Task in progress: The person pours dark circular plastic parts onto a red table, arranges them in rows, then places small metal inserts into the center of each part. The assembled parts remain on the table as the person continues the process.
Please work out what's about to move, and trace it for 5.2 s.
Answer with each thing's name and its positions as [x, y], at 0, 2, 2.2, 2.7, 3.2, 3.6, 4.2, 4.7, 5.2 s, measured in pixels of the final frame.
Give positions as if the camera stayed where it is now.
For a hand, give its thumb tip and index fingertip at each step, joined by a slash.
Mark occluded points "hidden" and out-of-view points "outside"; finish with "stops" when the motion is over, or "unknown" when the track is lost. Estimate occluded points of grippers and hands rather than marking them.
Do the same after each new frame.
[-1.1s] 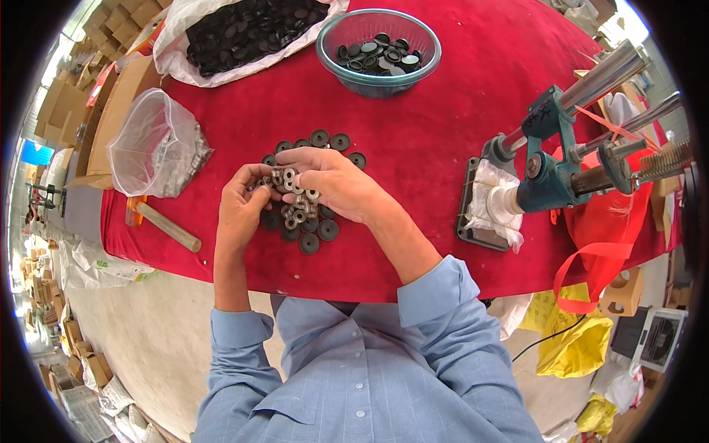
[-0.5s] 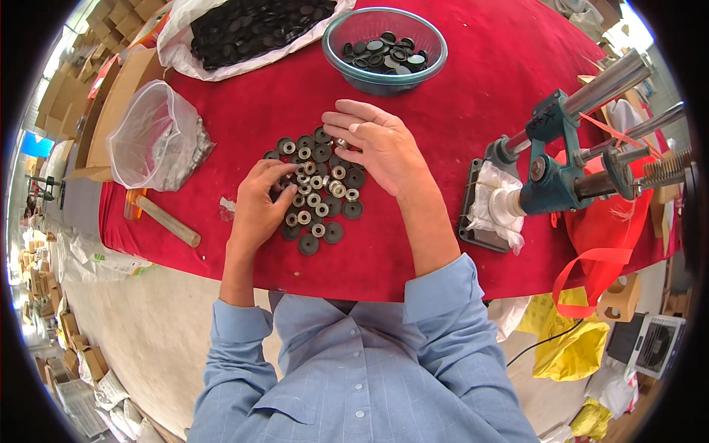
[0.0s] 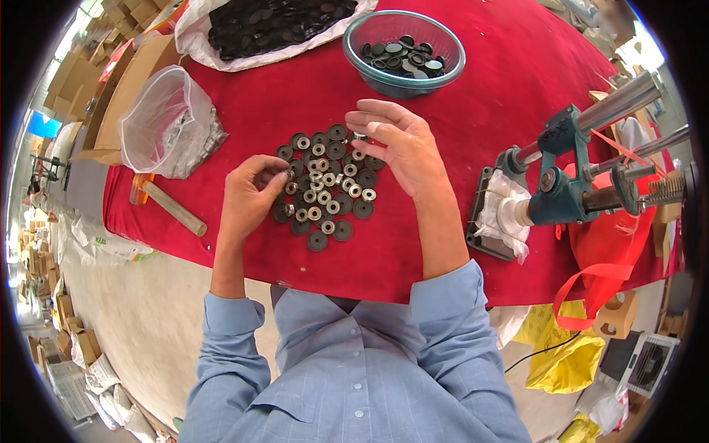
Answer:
silver metal insert: hidden hidden hidden hidden hidden hidden hidden [249, 183] [243, 199]
left hand: [283, 178]/[284, 168] [196, 125]/[192, 113] [193, 125]/[192, 111] [196, 127]/[193, 115] [194, 119]/[197, 119] [324, 138]/[328, 138] [297, 137]/[303, 135] [247, 159]/[254, 147] [235, 193]/[243, 187]
right hand: [370, 123]/[360, 105] [377, 126]/[369, 113] [373, 127]/[364, 114] [379, 127]/[370, 115] [373, 127]/[365, 116] [326, 163]/[316, 145] [354, 141]/[342, 135] [379, 142]/[361, 127] [381, 173]/[365, 157]

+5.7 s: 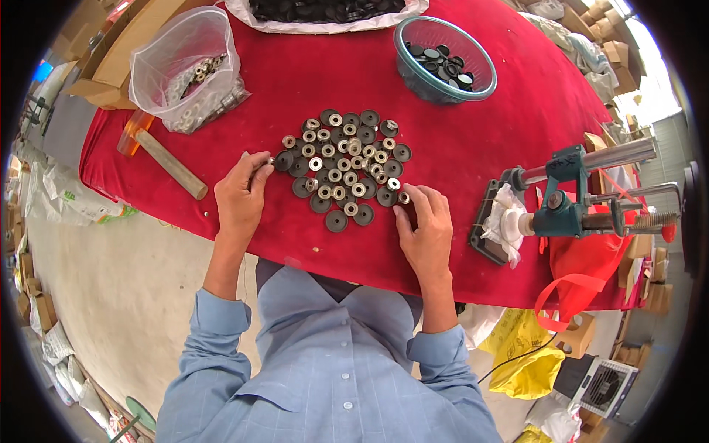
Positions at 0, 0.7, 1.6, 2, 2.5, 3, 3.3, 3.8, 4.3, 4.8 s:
dark round plastic disc: [284, 162] [284, 162] [282, 164] [271, 172] [270, 170] [273, 170] [281, 174] stops
silver metal insert: [270, 162] [282, 156] hidden hidden hidden [266, 173] [264, 172] [274, 178] stops
silver metal insert: [404, 197] [405, 203] [404, 203] [404, 203] [403, 204] [405, 205] [403, 201] [374, 219] [363, 213] [362, 214]
left hand: [265, 166]/[264, 153] [279, 160]/[279, 145] [277, 175]/[278, 156] [264, 188]/[266, 168] [262, 191]/[267, 172] [261, 193]/[268, 174] [254, 187]/[256, 168] [268, 196]/[274, 179] [278, 206]/[279, 191] [320, 205]/[328, 191]
right hand: [402, 207]/[406, 189] [401, 206]/[404, 196] [399, 207]/[403, 197] [400, 207]/[404, 197] [400, 209]/[404, 197] [401, 209]/[404, 197] [399, 208]/[405, 194] [370, 224]/[377, 213] [364, 231]/[365, 213] [367, 240]/[365, 212]

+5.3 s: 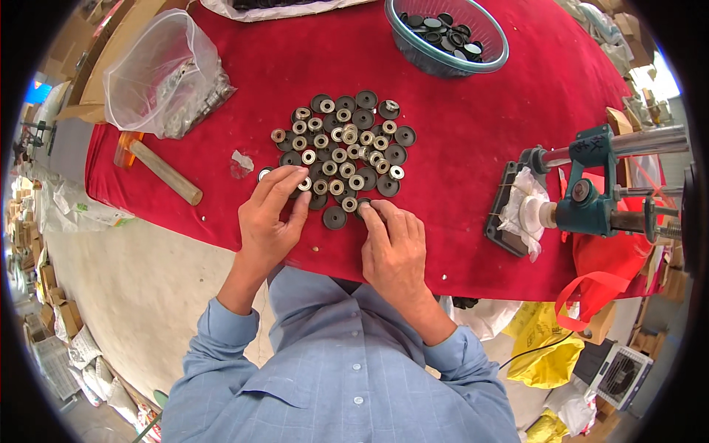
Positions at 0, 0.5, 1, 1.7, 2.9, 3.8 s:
silver metal insert: [304, 183] [304, 184] [290, 185] stops
silver metal insert: hidden hidden hidden hidden [298, 205] [316, 197]
left hand: [306, 195]/[305, 172] [300, 195]/[305, 184] [287, 196]/[290, 185] [289, 204]/[291, 190] [295, 211]/[294, 200] [316, 215]/[320, 201]
right hand: [373, 235]/[368, 204] [372, 235]/[366, 205] [372, 235]/[366, 205] [373, 232]/[369, 205] [335, 245]/[334, 227] [337, 197]/[338, 182]

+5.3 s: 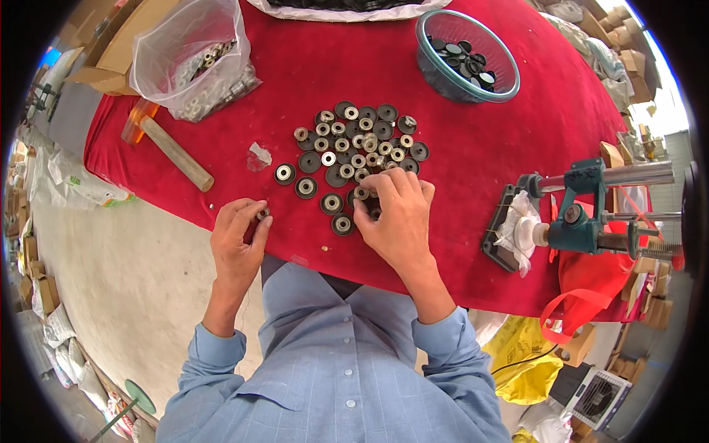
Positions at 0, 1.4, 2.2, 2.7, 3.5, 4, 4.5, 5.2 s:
silver metal insert: [263, 214] [303, 161] hidden hidden hidden hidden hidden [304, 160]
silver metal insert: [408, 183] [408, 183] [408, 183] [408, 183] [408, 183] [408, 185] [408, 196] [398, 197]
silver metal insert: hidden hidden hidden hidden hidden [315, 178] [334, 173] [332, 177]
left hand: [265, 219]/[262, 203] [304, 174]/[307, 159] [302, 194]/[311, 164] [304, 198]/[313, 164] [342, 185]/[349, 170] [316, 180]/[317, 166] [321, 189]/[338, 174] [310, 198]/[335, 177]
right hand: [359, 203]/[364, 187] [399, 210]/[400, 188] [372, 197]/[377, 185] [377, 198]/[381, 187] [417, 197]/[422, 177] [402, 191]/[409, 180] [402, 205]/[409, 191] [402, 224]/[398, 198]

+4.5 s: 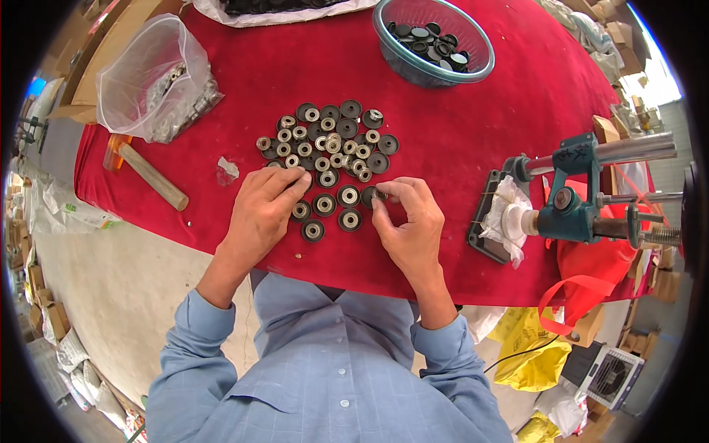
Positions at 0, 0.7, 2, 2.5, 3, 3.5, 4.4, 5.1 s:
silver metal insert: [304, 177] [302, 181] hidden hidden hidden hidden [297, 194] [297, 194]
silver metal insert: hidden hidden [381, 179] [390, 167] [379, 158] hidden hidden hidden
left hand: [293, 195]/[306, 179] [283, 205]/[304, 181] [306, 207]/[329, 181] [307, 210]/[331, 183] [309, 212]/[330, 185] [308, 213]/[333, 183] [260, 154]/[261, 133] [262, 151]/[264, 137]
right hand: [376, 203]/[382, 189] [379, 223]/[371, 196] [381, 186]/[382, 171] [387, 176]/[390, 161] [385, 177]/[380, 158] [386, 174]/[383, 154] [355, 178]/[360, 161] [354, 178]/[360, 161]

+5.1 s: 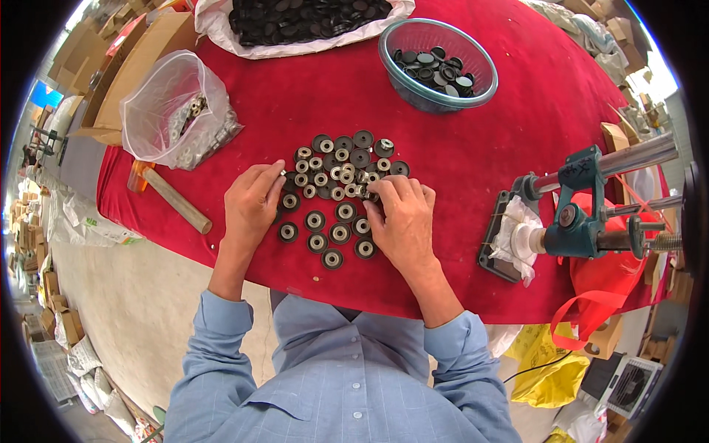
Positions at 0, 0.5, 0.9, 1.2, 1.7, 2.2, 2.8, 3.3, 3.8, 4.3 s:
silver metal insert: [282, 174] [290, 175] [292, 180] [295, 179] [294, 184] [294, 181] hidden hidden hidden hidden
left hand: [281, 179]/[283, 166] [284, 187]/[284, 176] [286, 193]/[291, 181] [286, 195]/[294, 181] [280, 199]/[294, 185] [289, 196]/[293, 181] [309, 206]/[309, 192] [312, 205]/[313, 189] [309, 207]/[310, 192] [311, 203]/[308, 190]
right hand: [369, 205]/[374, 189] [369, 204]/[373, 189] [369, 204]/[373, 189] [369, 204]/[373, 190] [429, 180]/[436, 167] [398, 177]/[401, 168] [406, 188]/[399, 170] [404, 187]/[399, 167] [367, 205]/[365, 191] [374, 202]/[372, 194]

